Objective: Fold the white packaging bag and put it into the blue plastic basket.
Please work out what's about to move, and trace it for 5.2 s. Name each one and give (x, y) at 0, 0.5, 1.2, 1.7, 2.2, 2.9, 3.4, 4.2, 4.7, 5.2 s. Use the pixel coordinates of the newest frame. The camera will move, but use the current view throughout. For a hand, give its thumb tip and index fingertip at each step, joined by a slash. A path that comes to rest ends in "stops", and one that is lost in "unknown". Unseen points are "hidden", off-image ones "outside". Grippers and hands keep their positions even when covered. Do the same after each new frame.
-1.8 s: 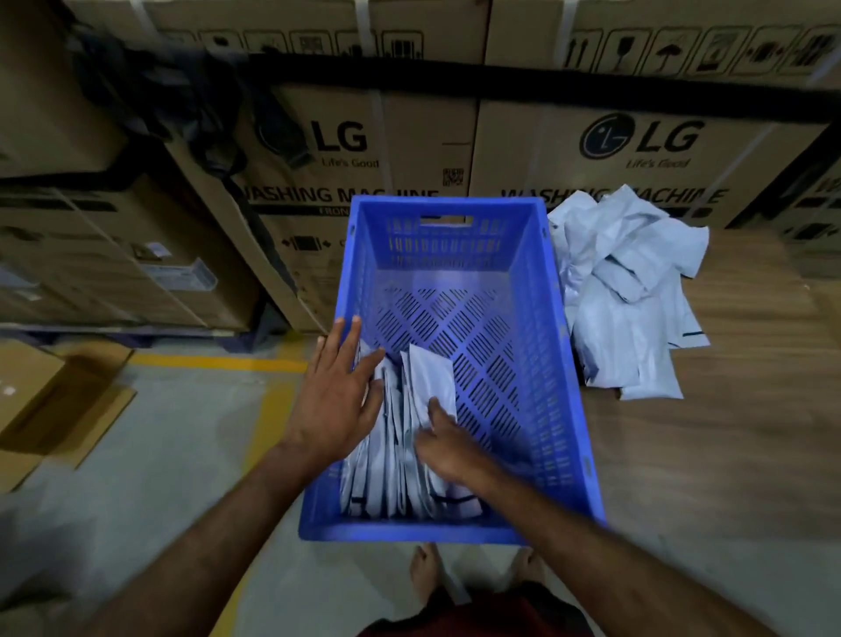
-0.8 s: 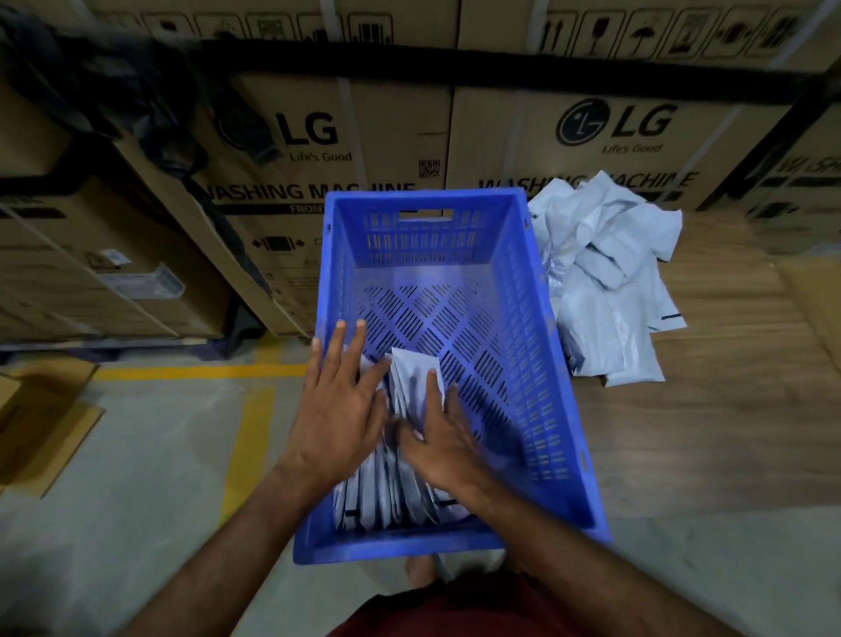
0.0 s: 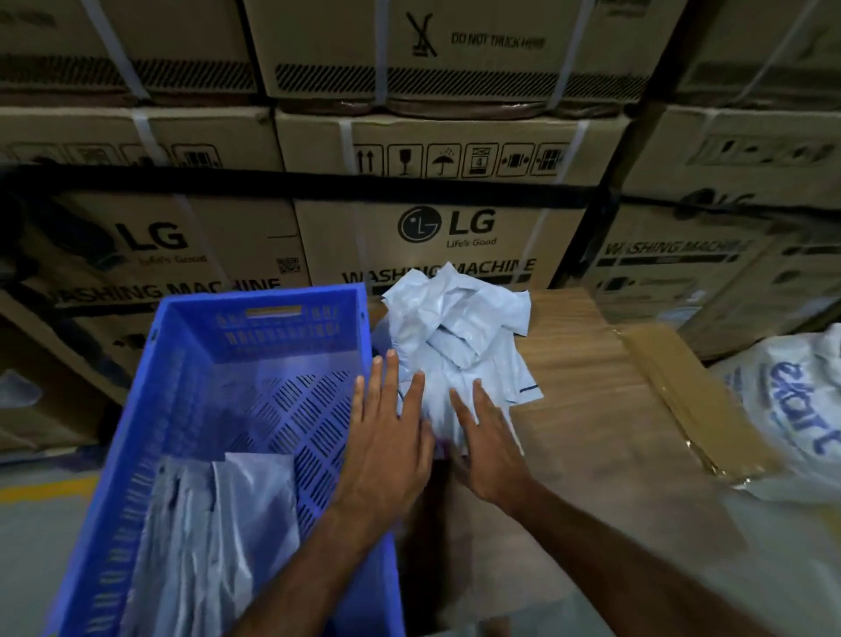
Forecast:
white packaging bag: (489, 394) (489, 394) (494, 405) (526, 377) (538, 511) (532, 520) (542, 522) (529, 522) (538, 507) (534, 510)
left hand: (421, 423)/(415, 376) (448, 434)/(436, 388) (493, 435)/(483, 394) (524, 431)/(520, 388) (543, 524)/(530, 491) (541, 511)/(522, 477) (557, 507)/(540, 471) (533, 515)/(508, 480) (558, 514)/(550, 469) (539, 493)/(508, 451)
right hand: (444, 435)/(457, 394) (437, 413)/(432, 377) (550, 443)/(520, 403) (581, 429)/(557, 383) (594, 523)/(558, 491) (557, 506)/(543, 466) (579, 490)/(563, 458) (556, 508)/(544, 467) (581, 533)/(565, 476) (601, 488)/(566, 447)

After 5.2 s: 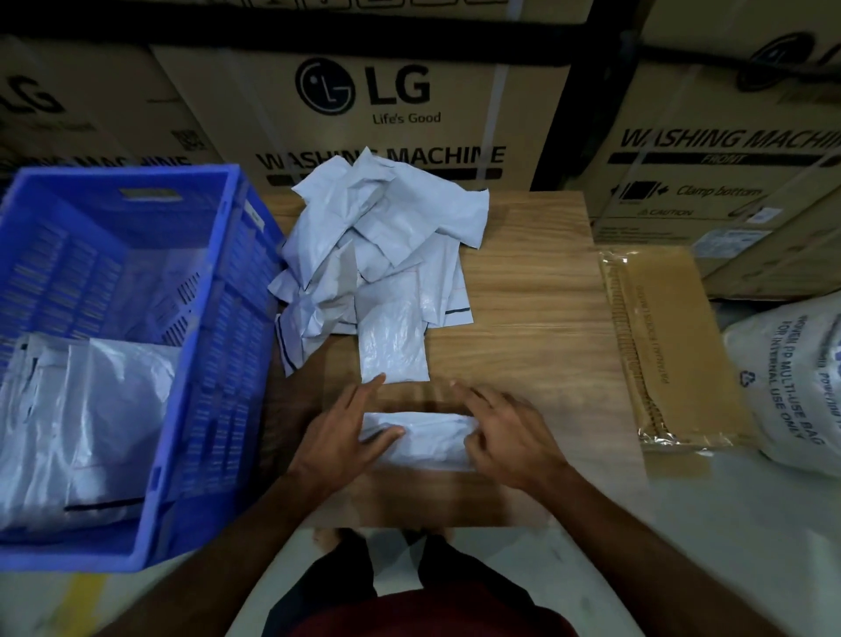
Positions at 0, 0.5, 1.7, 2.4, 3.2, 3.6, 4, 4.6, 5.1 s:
white packaging bag: (420, 439) (428, 439) (423, 420) (355, 328) (159, 350) (157, 407) (143, 411) (104, 406) (116, 423)
left hand: (400, 426)/(383, 378) (396, 439)/(395, 400) (373, 442)/(369, 398) (283, 369)/(274, 308) outside outside outside/(12, 358) outside/(10, 349) (112, 361)/(134, 305)
right hand: (476, 433)/(455, 382) (422, 445)/(421, 400) (425, 447)/(391, 417) (374, 375)/(343, 326) (92, 391)/(117, 345) (76, 424)/(140, 388) (25, 419)/(129, 391) (14, 410)/(88, 352) (229, 370)/(263, 317)

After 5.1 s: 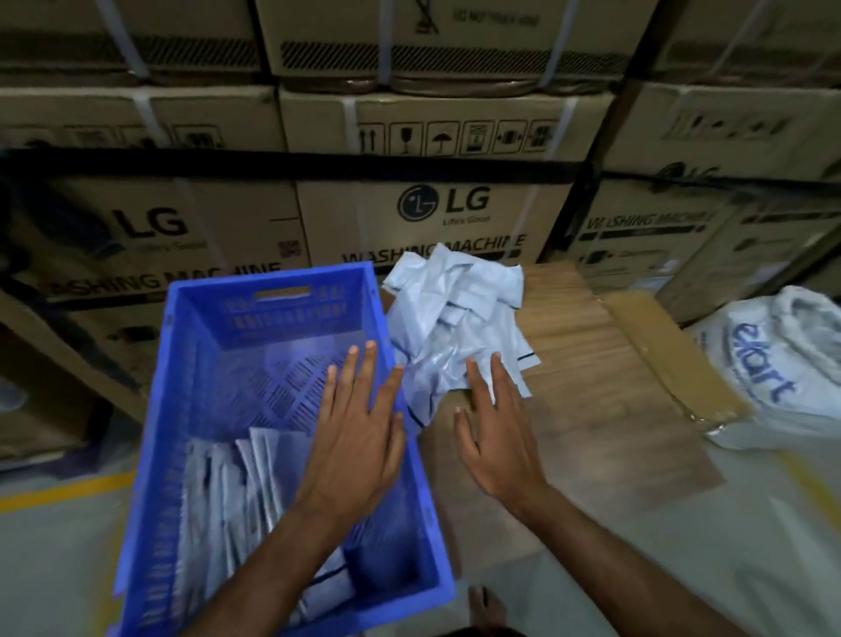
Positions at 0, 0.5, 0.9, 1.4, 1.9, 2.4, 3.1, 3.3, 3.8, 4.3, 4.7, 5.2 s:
white packaging bag: (431, 368) (439, 362) (442, 388) (529, 441) (528, 466) (524, 469) (535, 469) (531, 471) (520, 474) (524, 470) (534, 452) (533, 459)
left hand: (395, 412)/(393, 366) (471, 405)/(450, 365) (482, 411)/(451, 397) (497, 446)/(481, 414) (520, 467)/(502, 436) (520, 464)/(500, 436) (550, 461)/(530, 431) (547, 463)/(527, 433) (514, 464)/(489, 435) (533, 488)/(505, 440) (533, 471)/(521, 429) (515, 452)/(487, 419)
right hand: (462, 409)/(472, 363) (493, 396)/(478, 370) (482, 390)/(449, 386) (553, 468)/(515, 443) (544, 468)/(529, 431) (538, 466)/(523, 433) (569, 453)/(559, 420) (564, 455)/(554, 422) (534, 467)/(522, 433) (544, 479)/(530, 436) (565, 461)/(544, 428) (583, 444)/(550, 411)

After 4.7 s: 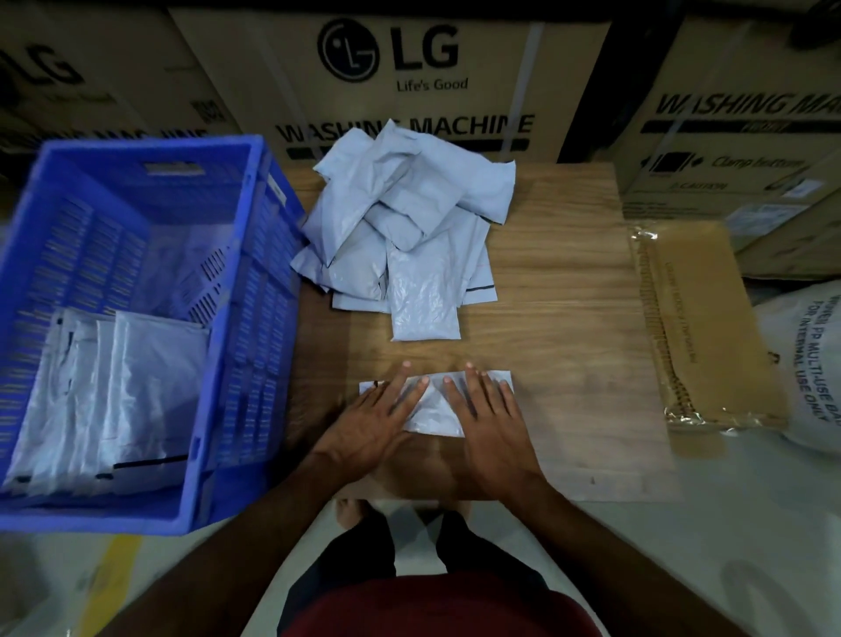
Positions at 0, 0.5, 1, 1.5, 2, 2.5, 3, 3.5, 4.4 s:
white packaging bag: (434, 402) (422, 410) (445, 403) (434, 410) (440, 411) (429, 398) (431, 349) (334, 267) (186, 385)
left hand: (411, 423)/(416, 375) (389, 399)/(375, 355) (403, 403)/(402, 364) (422, 410)/(414, 376) (441, 407)/(436, 369) (392, 417)/(388, 374) (381, 374)/(376, 320) (255, 322)/(245, 265) (17, 364)/(43, 335)
right hand: (459, 422)/(452, 379) (478, 412)/(460, 362) (427, 416)/(426, 370) (453, 397)/(457, 354) (469, 401)/(474, 361) (422, 432)/(390, 401) (427, 384)/(400, 333) (344, 318)/(321, 262) (149, 394)/(181, 358)

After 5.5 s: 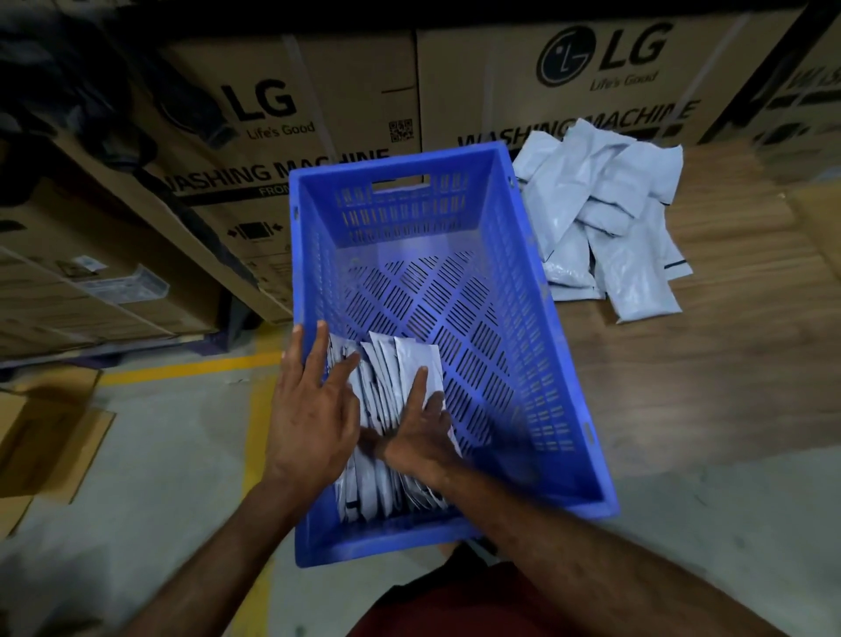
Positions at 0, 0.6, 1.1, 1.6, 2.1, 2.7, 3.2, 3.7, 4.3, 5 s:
white packaging bag: (423, 401) (448, 414) stops
white packaging bag: (633, 271) (633, 271) (633, 271) (644, 257) (707, 281) (687, 376) (674, 383) (679, 386) (669, 385) (696, 361)
left hand: (347, 385)/(348, 352) (474, 353)/(475, 303) (660, 289)/(648, 242) (634, 293)/(622, 254) (661, 297)/(650, 256) (668, 380)/(645, 348) (662, 379)/(636, 347) (690, 378)/(670, 345) (648, 390)/(615, 356) (695, 378)/(676, 336)
right hand: (350, 429)/(426, 367) (534, 339)/(554, 280) (656, 301)/(678, 255) (604, 298)/(606, 256) (712, 317)/(675, 284) (700, 390)/(683, 347) (679, 392)/(662, 351) (712, 368)/(699, 334) (674, 390)/(655, 352) (705, 376)/(692, 333)

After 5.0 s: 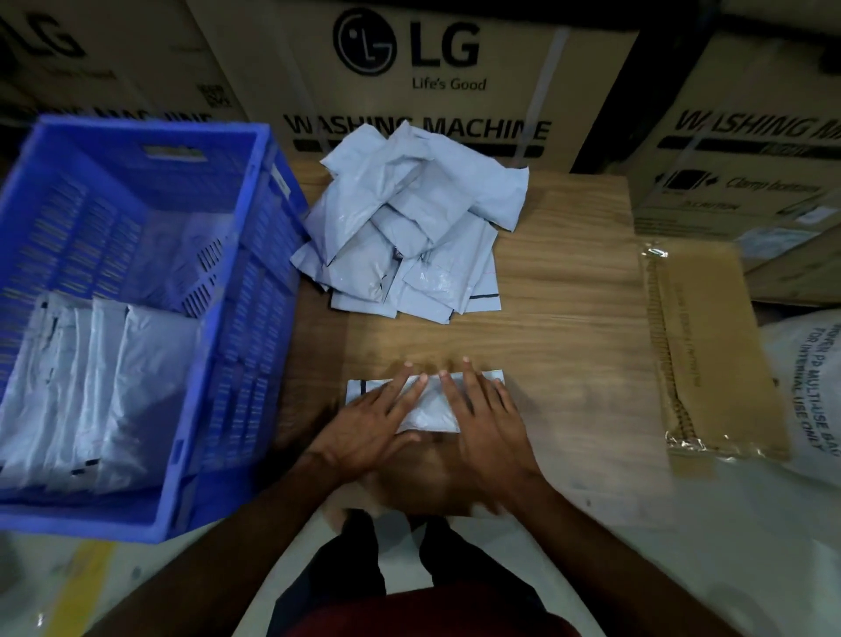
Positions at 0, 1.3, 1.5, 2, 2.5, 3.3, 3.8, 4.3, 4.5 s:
white packaging bag: (427, 402) (428, 401) (430, 401) (430, 395) (420, 332) (120, 259) (174, 365) (139, 373) (140, 373)
left hand: (416, 420)/(419, 372) (426, 399)/(420, 361) (431, 398)/(426, 359) (388, 406)/(381, 363) (387, 361)/(380, 308) (38, 310)/(16, 238) (8, 331)/(16, 281) outside/(16, 282) outside/(17, 282)
right hand: (453, 421)/(450, 372) (452, 401)/(461, 357) (458, 405)/(467, 362) (427, 430)/(400, 387) (430, 378)/(415, 324) (109, 315)/(128, 245) (152, 382)/(188, 347) (39, 368)/(171, 347) (49, 381)/(165, 350)

